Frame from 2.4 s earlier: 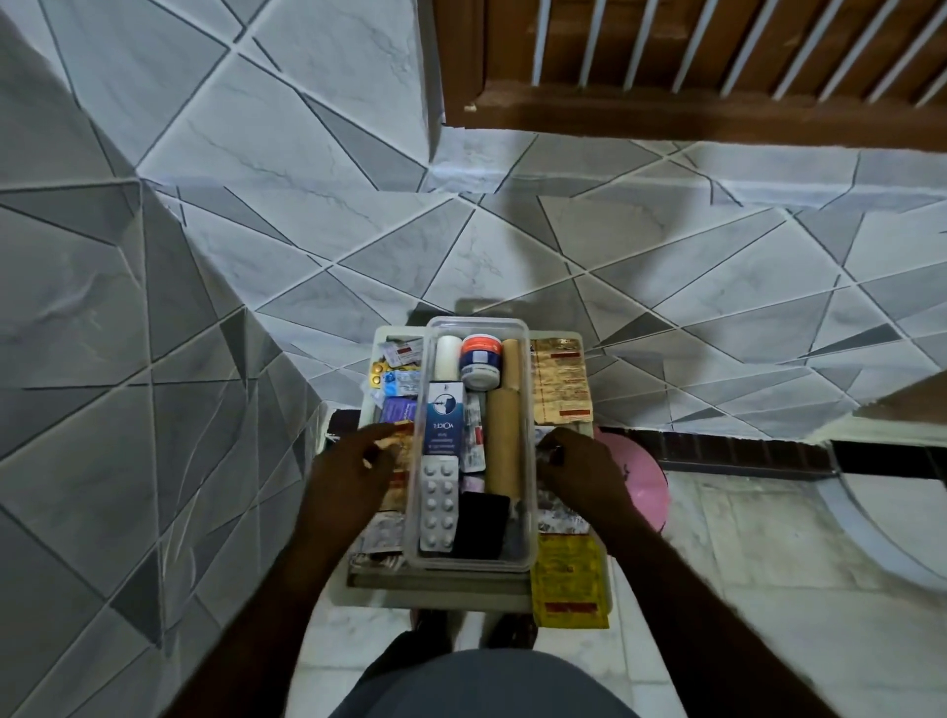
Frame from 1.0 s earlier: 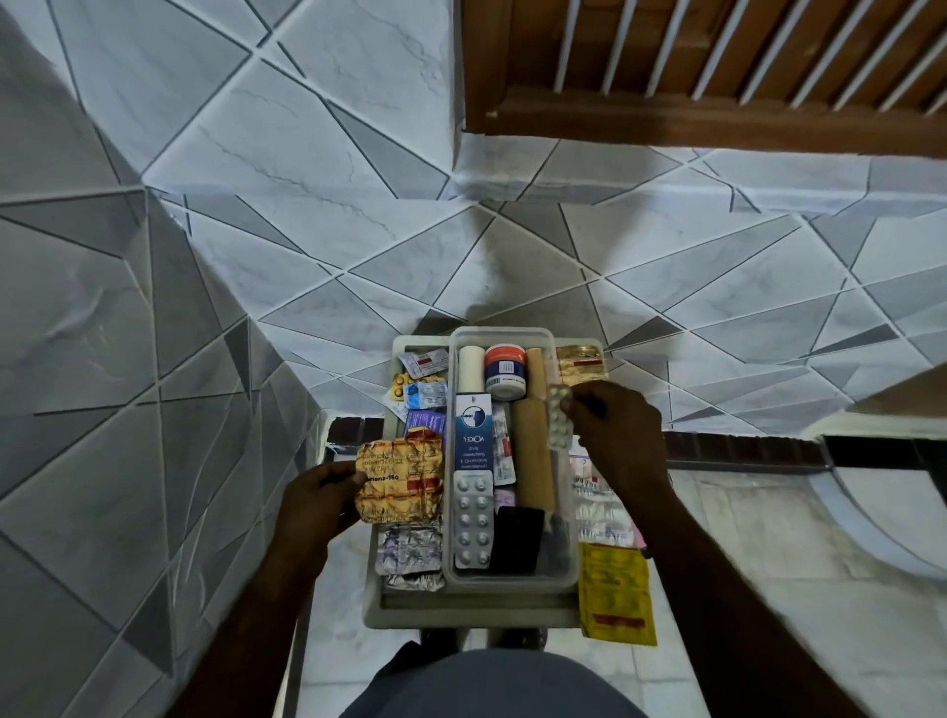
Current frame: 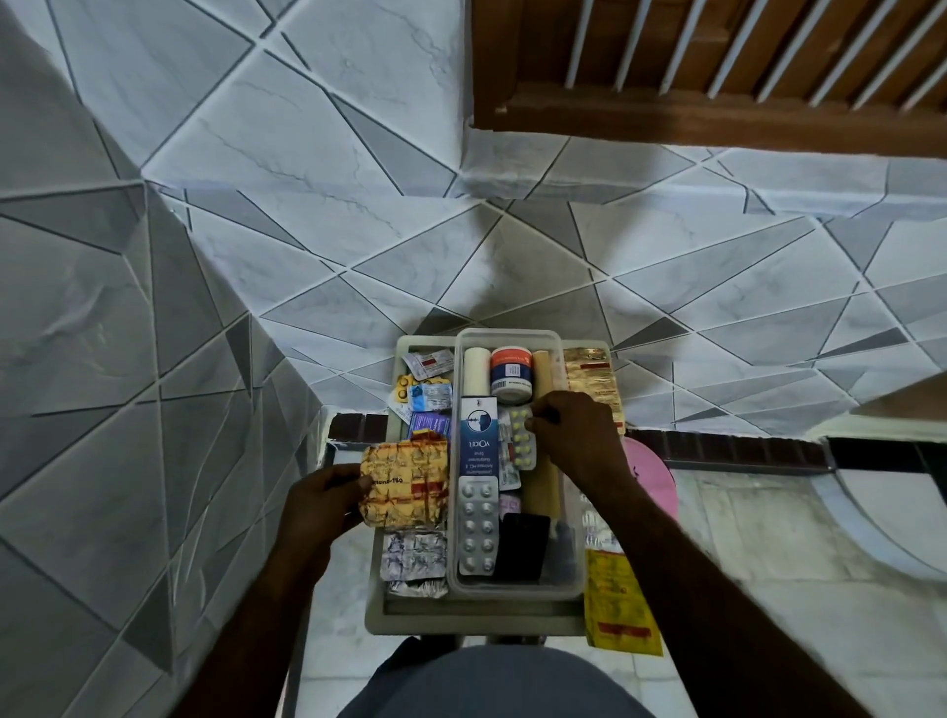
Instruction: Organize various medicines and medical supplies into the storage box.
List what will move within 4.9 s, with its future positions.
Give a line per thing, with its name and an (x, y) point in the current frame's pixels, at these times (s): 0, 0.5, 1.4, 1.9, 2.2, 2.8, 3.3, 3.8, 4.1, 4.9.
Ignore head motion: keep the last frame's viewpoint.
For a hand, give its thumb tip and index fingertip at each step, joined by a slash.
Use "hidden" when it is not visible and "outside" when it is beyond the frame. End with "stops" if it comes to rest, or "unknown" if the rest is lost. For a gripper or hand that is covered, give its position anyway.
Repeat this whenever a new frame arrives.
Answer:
crinkled orange-gold medicine strip: (404, 484) (442, 463) (517, 538) stops
silver medicine strip with red print: hidden hidden hidden (590, 467) (587, 460) (591, 440) (582, 387) (521, 432) (525, 437) (526, 444)
small blue and white medicine strip: (431, 397) (431, 397) (431, 397) (431, 397) (431, 397) (434, 397) (431, 377) (478, 422) (493, 427) (503, 433)
left hand: (365, 483)/(371, 472) (399, 463)/(401, 446) (495, 530)/(493, 488) (410, 451)/(396, 445) (430, 438)/(399, 423) (442, 410)/(413, 389) (439, 398)/(407, 384) (486, 415)/(462, 411) (495, 446)/(483, 421) (395, 394)/(386, 389)
right hand: (529, 418)/(531, 412) (547, 404)/(545, 401) (537, 498)/(519, 471) (590, 457)/(599, 453) (576, 454)/(586, 458) (583, 404)/(593, 404) (593, 341)/(598, 340) (533, 387)/(539, 387) (540, 402)/(535, 392) (602, 492)/(601, 463)

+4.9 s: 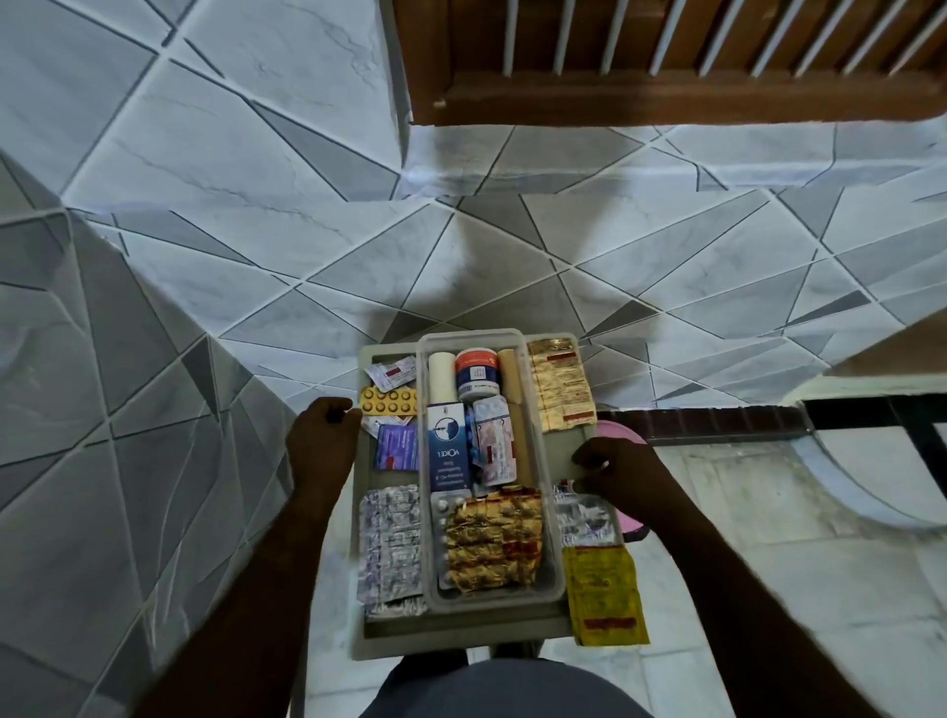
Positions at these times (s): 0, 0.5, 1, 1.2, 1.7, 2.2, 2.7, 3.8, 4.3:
large yellow medicine strip: (605, 595) (605, 595) (605, 596) (602, 582) (588, 500) (493, 544) stops
small white medicine strip with red mark: (392, 372) (392, 372) (396, 371) (390, 365) (387, 363) (496, 425) stops
left hand: (358, 409)/(349, 404) (393, 358)/(365, 374) (391, 368)/(377, 379) (379, 363)/(381, 367) (358, 359)/(360, 355) (466, 425)/(464, 419) (334, 424)/(329, 415) (379, 399)/(363, 401) (360, 404)/(351, 403)
right hand: (577, 488)/(575, 458) (577, 523)/(591, 475) (600, 590)/(631, 516) (609, 582)/(630, 535) (618, 483)/(622, 468) (532, 502)/(530, 482) (558, 470)/(553, 469) (576, 506)/(589, 463) (582, 558)/(622, 498)

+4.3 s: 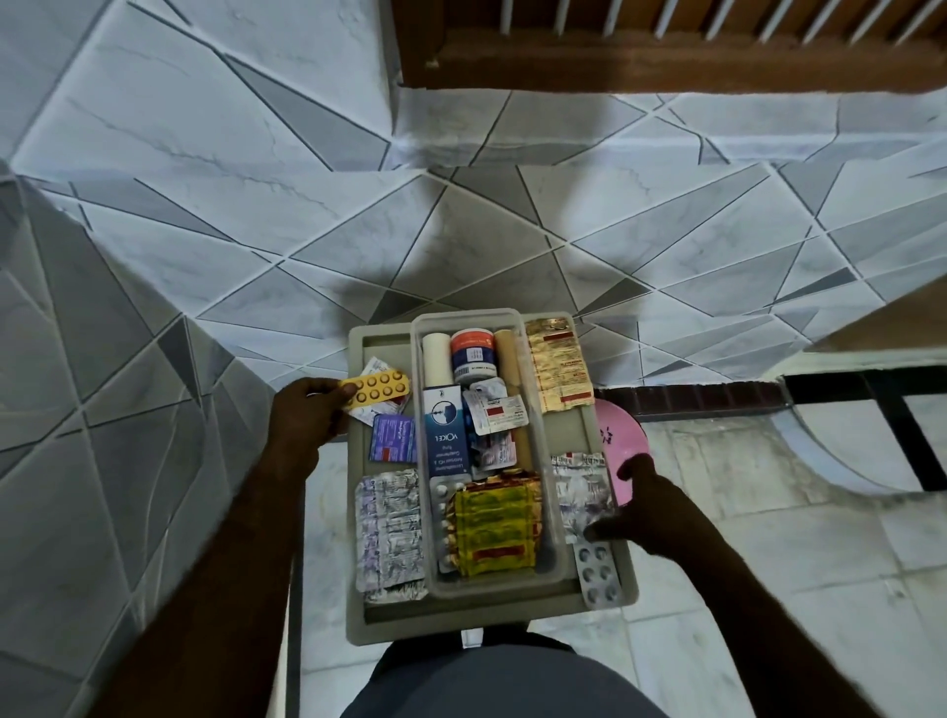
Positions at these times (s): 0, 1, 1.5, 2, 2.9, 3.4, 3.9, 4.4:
yellow-orange pill blister pack: (374, 388) (379, 401) (434, 412) (484, 430) stops
white pill blister pack: (598, 573) (611, 590) (593, 496) (510, 408) stops
purple medicine strip: (394, 438) (394, 438) (394, 438) (394, 438) (394, 438) (395, 442) (385, 431) (377, 456)
silver foil medicine strip: (583, 494) (583, 494) (583, 494) (583, 494) (583, 494) (583, 505) (585, 536) (611, 439)
left hand: (353, 388)/(343, 387) (367, 423)/(357, 410) (431, 449)/(419, 421) (481, 452)/(469, 430) (373, 431)/(354, 410) (404, 443)/(383, 417) (368, 421)/(366, 419) (351, 445)/(351, 445)
right hand: (582, 539)/(620, 478) (627, 615)/(639, 591) (614, 511)/(611, 502) (531, 436)/(535, 423) (576, 429)/(576, 414) (574, 526)/(582, 461) (576, 523)/(588, 489) (634, 436)/(651, 414)

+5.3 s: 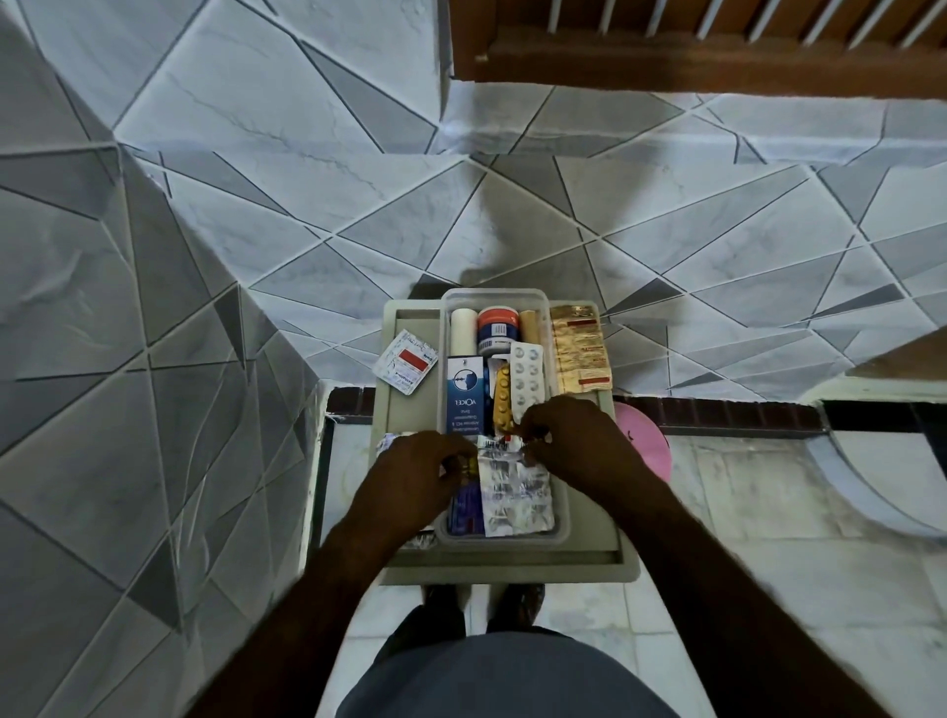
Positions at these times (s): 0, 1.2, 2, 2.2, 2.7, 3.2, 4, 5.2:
flat gold medicine strip: (580, 349) (580, 349) (578, 347) (581, 347) (582, 314) (501, 339) (481, 350) (481, 350)
large silver-lilac medicine strip: (404, 471) (404, 471) (399, 465) (398, 465) (364, 449) (480, 452) (481, 461) (488, 458)
left hand: (467, 473)/(476, 447) (385, 440)/(376, 438) (396, 442)/(387, 441) (387, 442)/(385, 438) (342, 420)/(344, 410) (452, 410)/(456, 402) (475, 478)/(468, 410) (397, 361)/(374, 356)
right hand: (526, 452)/(518, 430) (600, 387)/(602, 383) (591, 362)/(608, 356) (600, 369)/(602, 364) (617, 347)/(614, 338) (539, 354)/(535, 351) (505, 483)/(494, 415) (560, 418)/(565, 403)

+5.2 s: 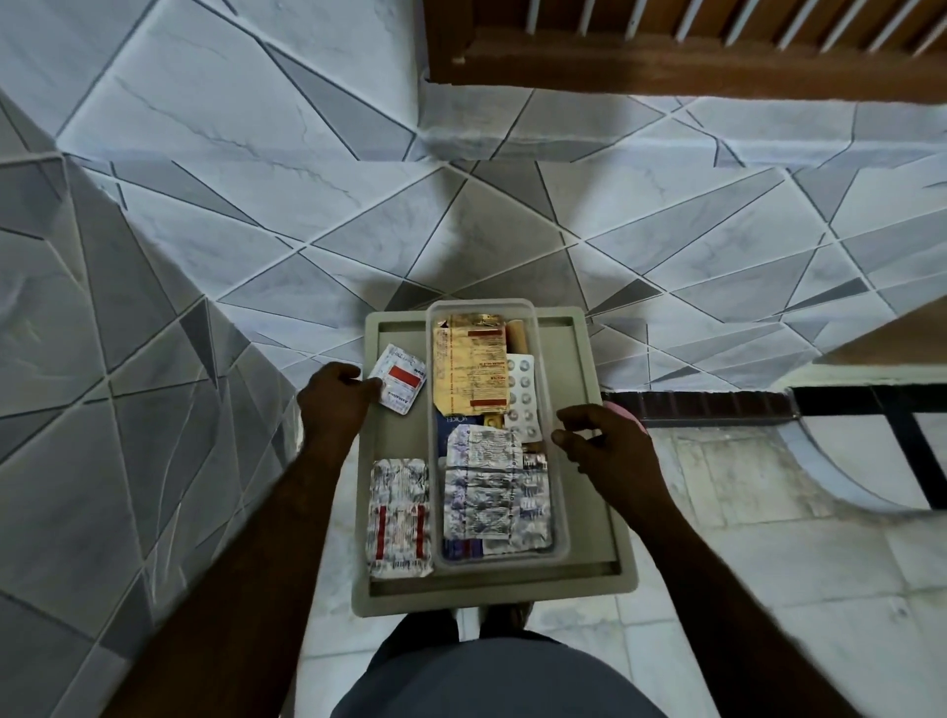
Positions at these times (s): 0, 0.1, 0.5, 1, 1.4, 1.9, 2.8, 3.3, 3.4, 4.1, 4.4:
square white medicine strip with red band: (397, 379) (397, 380) (390, 386) (398, 403) (401, 425) (524, 516) stops
silver medicine strip with two red stripes: (398, 517) (398, 517) (398, 517) (398, 517) (398, 517) (398, 517) (411, 550) (408, 547) (406, 537) (419, 392) (504, 404)
left hand: (382, 377)/(357, 372) (384, 380)/(357, 374) (366, 400)/(357, 391) (378, 433)/(378, 421) (377, 463)/(377, 450) (490, 535)/(493, 517) (390, 511)/(365, 501) (389, 504)/(377, 501) (379, 501)/(372, 492) (369, 372)/(367, 360) (451, 392)/(452, 380)
right hand: (555, 433)/(559, 417) (556, 431)/(559, 418) (556, 427)/(552, 424) (566, 428)/(561, 422) (569, 433)/(561, 427) (568, 445)/(564, 436) (566, 451)/(561, 442) (567, 450)/(562, 441) (566, 449)/(564, 441) (578, 431)/(573, 421) (575, 419)/(570, 411)

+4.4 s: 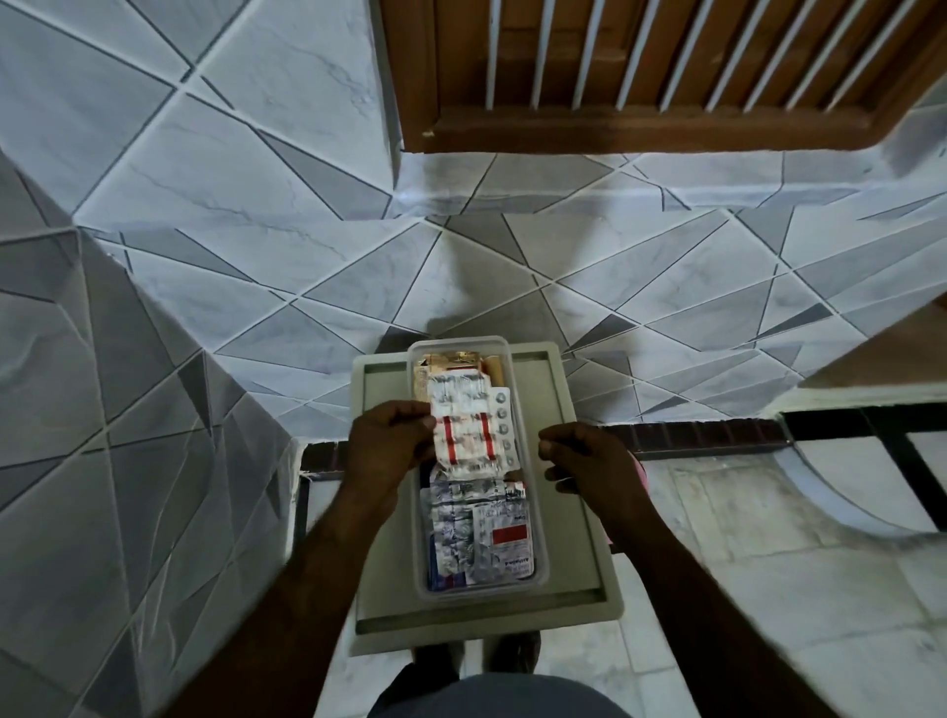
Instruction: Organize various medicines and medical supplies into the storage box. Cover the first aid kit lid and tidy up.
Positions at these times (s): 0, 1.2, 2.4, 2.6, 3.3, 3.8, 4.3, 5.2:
dark first aid lid with green label: hidden hidden hidden hidden (589, 403) (521, 436) (482, 468) (478, 464)
left hand: (428, 423)/(429, 412) (393, 452)/(396, 455) (423, 464)/(414, 469) (424, 464)/(413, 472) (404, 470)/(398, 472) (427, 477)/(419, 480) (419, 467)/(430, 469) (417, 368)/(423, 372)
right hand: (546, 444)/(542, 437) (539, 457)/(528, 454) (525, 471)/(526, 476) (526, 475)/(517, 491) (641, 398)/(631, 402) (581, 431)/(565, 425) (542, 459)/(528, 447) (516, 362)/(508, 374)

